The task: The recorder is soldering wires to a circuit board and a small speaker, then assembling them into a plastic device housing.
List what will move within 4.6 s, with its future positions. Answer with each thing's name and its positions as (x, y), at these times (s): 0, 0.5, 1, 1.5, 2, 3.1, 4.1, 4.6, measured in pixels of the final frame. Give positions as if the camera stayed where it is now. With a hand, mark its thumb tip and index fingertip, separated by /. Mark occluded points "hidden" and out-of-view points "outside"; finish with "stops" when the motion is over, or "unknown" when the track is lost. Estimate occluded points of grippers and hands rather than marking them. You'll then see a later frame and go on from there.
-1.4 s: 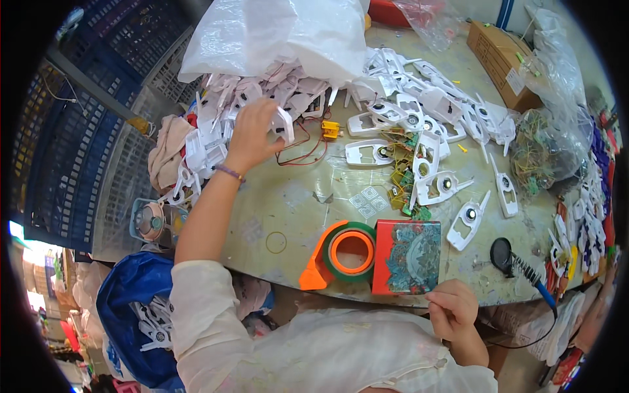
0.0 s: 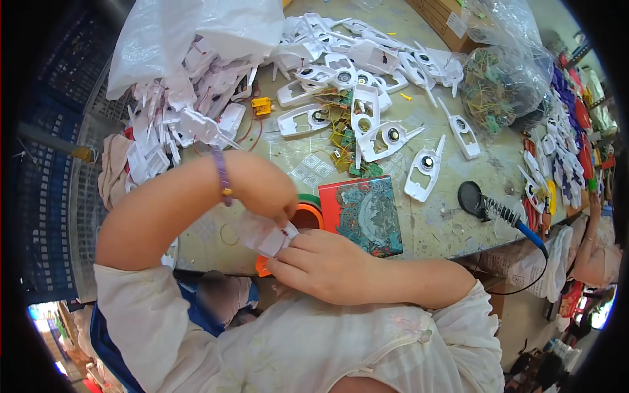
white plastic back housing with red wires: (267, 236) (296, 222) stops
green circuit board with yellow wires: hidden hidden (333, 141) (323, 126) (374, 162) (349, 219) (353, 217) (347, 216)
left hand: (284, 232)/(278, 219) (306, 190)/(318, 167) (329, 142)/(318, 140) (299, 143)/(310, 133) (294, 183)/(300, 171) (329, 254)/(328, 246) (336, 250)/(337, 243) (330, 246)/(336, 239)
right hand: (295, 278)/(279, 267) (407, 203)/(412, 193) (400, 202)/(403, 192) (403, 192)/(405, 183) (385, 168)/(386, 143) (348, 251)/(349, 242) (361, 228)/(356, 204) (502, 239)/(505, 236)

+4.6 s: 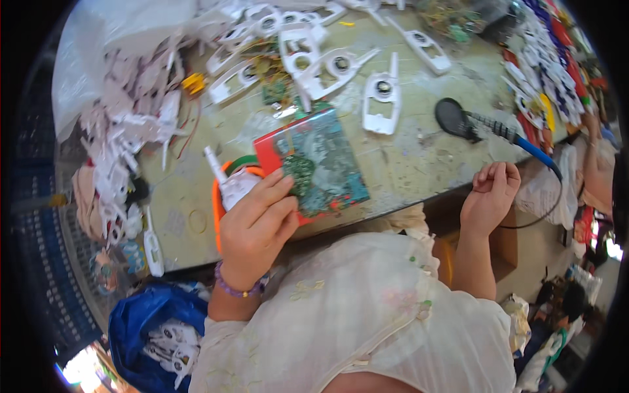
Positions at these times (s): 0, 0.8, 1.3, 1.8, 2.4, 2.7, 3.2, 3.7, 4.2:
blue and black soldering iron: (517, 140) (465, 229) (386, 235) (381, 232) (383, 230) (418, 159) (285, 123) (273, 125) (303, 132)
left hand: (289, 208)/(290, 199) (295, 209)/(291, 199) (297, 211)/(293, 201) (298, 211)/(294, 200) (297, 211)/(293, 200) (297, 211)/(293, 200) (280, 222)/(285, 203) (284, 210)/(280, 204) (285, 202)/(282, 197)
right hand: (503, 163)/(506, 158) (511, 252)/(506, 243) (434, 265)/(431, 242) (432, 260)/(429, 240) (430, 254)/(428, 234) (440, 231)/(449, 179) (313, 175)/(301, 154) (304, 175)/(288, 152) (311, 173)/(299, 126)

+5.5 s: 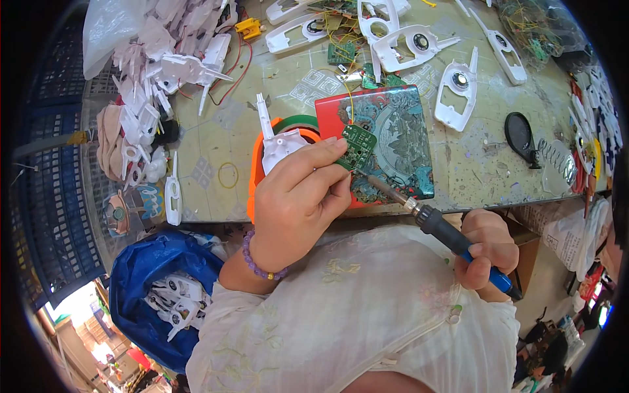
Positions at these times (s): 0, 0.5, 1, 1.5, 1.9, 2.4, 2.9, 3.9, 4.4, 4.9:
green circuit board with yellow wires: (357, 147) (356, 148) (344, 145) (356, 150) (331, 141) (280, 160) (288, 176) (302, 181) hidden hidden
blue and black soldering iron: (442, 230) (460, 229) (588, 249) (571, 180) (576, 186) stops
white plastic front housing with speaker: (456, 95) (456, 95) (456, 95) (456, 95) (456, 95) (456, 95) (456, 95) (457, 87) (391, 164) (389, 171)
left hand: (338, 179)/(339, 169) (337, 177)/(340, 169) (331, 175)/(329, 167) (350, 175)/(339, 152) (340, 156)/(325, 114) (269, 178)/(264, 130) (282, 193)/(287, 144) (302, 166)/(301, 156) (325, 161)/(325, 149) (356, 162)/(358, 151)
right hand: (473, 266)/(477, 249) (492, 267)/(491, 251) (601, 274)/(596, 271) (576, 189)/(578, 188) (486, 191)/(499, 176) (316, 180)/(311, 150) (320, 135)/(301, 114) (424, 127)/(426, 108) (412, 227)/(402, 211) (566, 192)/(578, 193)

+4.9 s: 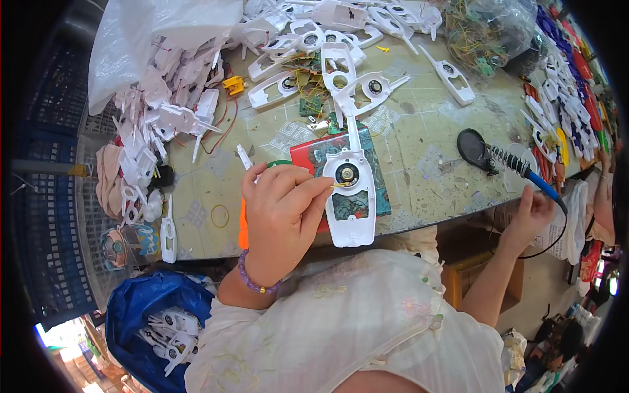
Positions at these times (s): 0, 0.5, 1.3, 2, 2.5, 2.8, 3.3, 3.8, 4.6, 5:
blue and black soldering iron: (529, 174) (569, 223) (397, 223) (379, 220) (422, 203) (417, 193) (436, 208) (414, 206) (396, 212) (544, 202)
left hand: (324, 194)/(324, 184) (328, 194)/(325, 190) (328, 198)/(330, 197) unknown
right hand: (527, 185)/(541, 181) (585, 242)/(585, 240) (434, 269)/(455, 253) (427, 264)/(444, 252) (461, 266)/(479, 246) (448, 245)/(473, 224) (465, 264)/(477, 242) (448, 267)/(457, 245) (430, 270)/(446, 256) (554, 242)/(556, 234)

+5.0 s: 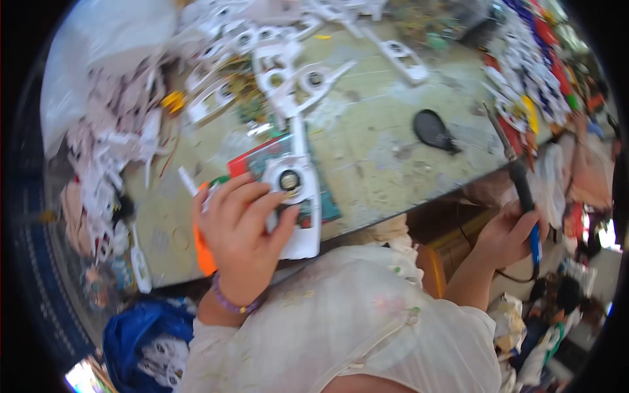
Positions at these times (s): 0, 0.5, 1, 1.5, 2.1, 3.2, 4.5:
white plastic back housing with red wires: (203, 198) (235, 224) (239, 222) (240, 221) (236, 212) (170, 366) (167, 376)
green circuit board with yellow wires: hidden (243, 217) (246, 218) (244, 215) (246, 216) (167, 367) (164, 375)
blue and black soldering iron: (521, 187) (508, 150) (494, 167) (494, 167) (494, 167) hidden hidden
white plastic front housing with speaker: (295, 204) (295, 204) (290, 212) (224, 184) (252, 215) (166, 367) (165, 377)
left hand: (286, 210)/(278, 198) (224, 226)/(218, 213) (234, 231)/(239, 215) (232, 238)/(230, 223) (236, 234)/(231, 226) (146, 354)/(151, 350) (151, 389)/(148, 389)
right hand: (535, 222)/(535, 213) (514, 140)/(516, 139) (311, 262)/(310, 242) (262, 257)/(248, 237) (265, 260)/(244, 261) (279, 295)/(260, 300) (134, 341)/(150, 339)

